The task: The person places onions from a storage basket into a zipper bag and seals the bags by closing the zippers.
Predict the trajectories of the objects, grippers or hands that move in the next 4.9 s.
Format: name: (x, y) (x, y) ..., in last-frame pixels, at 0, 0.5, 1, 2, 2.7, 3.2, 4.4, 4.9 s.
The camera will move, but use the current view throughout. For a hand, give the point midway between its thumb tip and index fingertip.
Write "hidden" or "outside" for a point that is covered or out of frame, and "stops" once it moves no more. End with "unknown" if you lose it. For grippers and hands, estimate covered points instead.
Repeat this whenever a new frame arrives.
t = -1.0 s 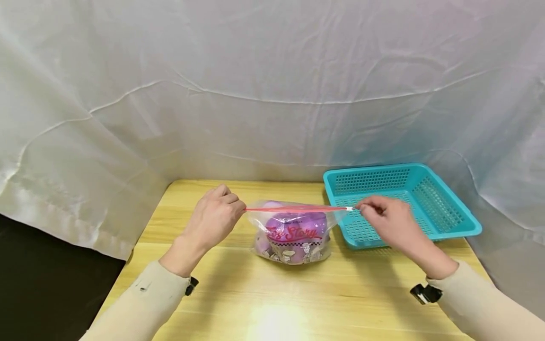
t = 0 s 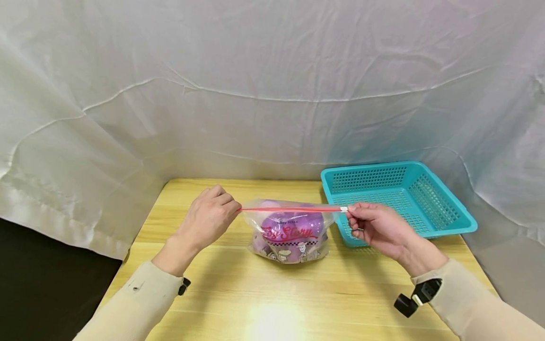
left hand: (241, 209) (240, 209) (241, 207) (239, 207) (238, 205) (232, 204) (343, 222) (339, 222)
right hand: (350, 210) (346, 209) (347, 212) (346, 217) (347, 219) (346, 219) (344, 226) (344, 226)

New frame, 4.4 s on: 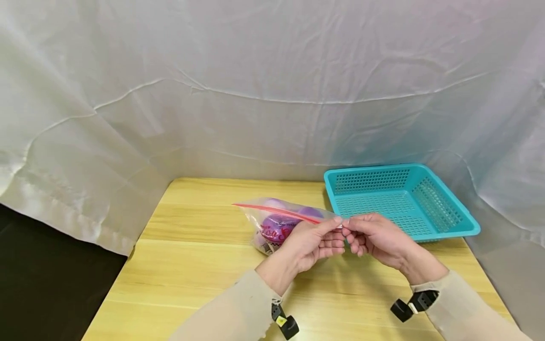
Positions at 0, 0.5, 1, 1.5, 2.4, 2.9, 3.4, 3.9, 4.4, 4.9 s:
left hand: (344, 224) (340, 224) (326, 220) (329, 221) (317, 218) (313, 212) (305, 211) (305, 212) (300, 211) (298, 211)
right hand: (345, 228) (345, 228) (340, 222) (342, 224) (337, 221) (340, 213) (344, 214) stops

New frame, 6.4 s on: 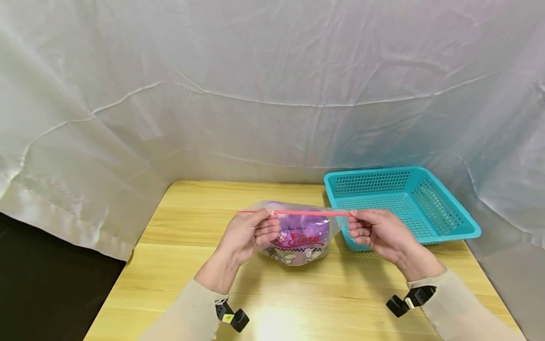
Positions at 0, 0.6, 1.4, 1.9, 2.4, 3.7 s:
clear printed zipper bag of purple onions: (295, 235) (297, 233) (276, 259) (277, 246) (276, 241) (281, 236)
left hand: (274, 213) (250, 208) (222, 222) (231, 203) (233, 199) (276, 215)
right hand: (352, 215) (357, 211) (332, 222) (325, 203) (321, 197) (303, 209)

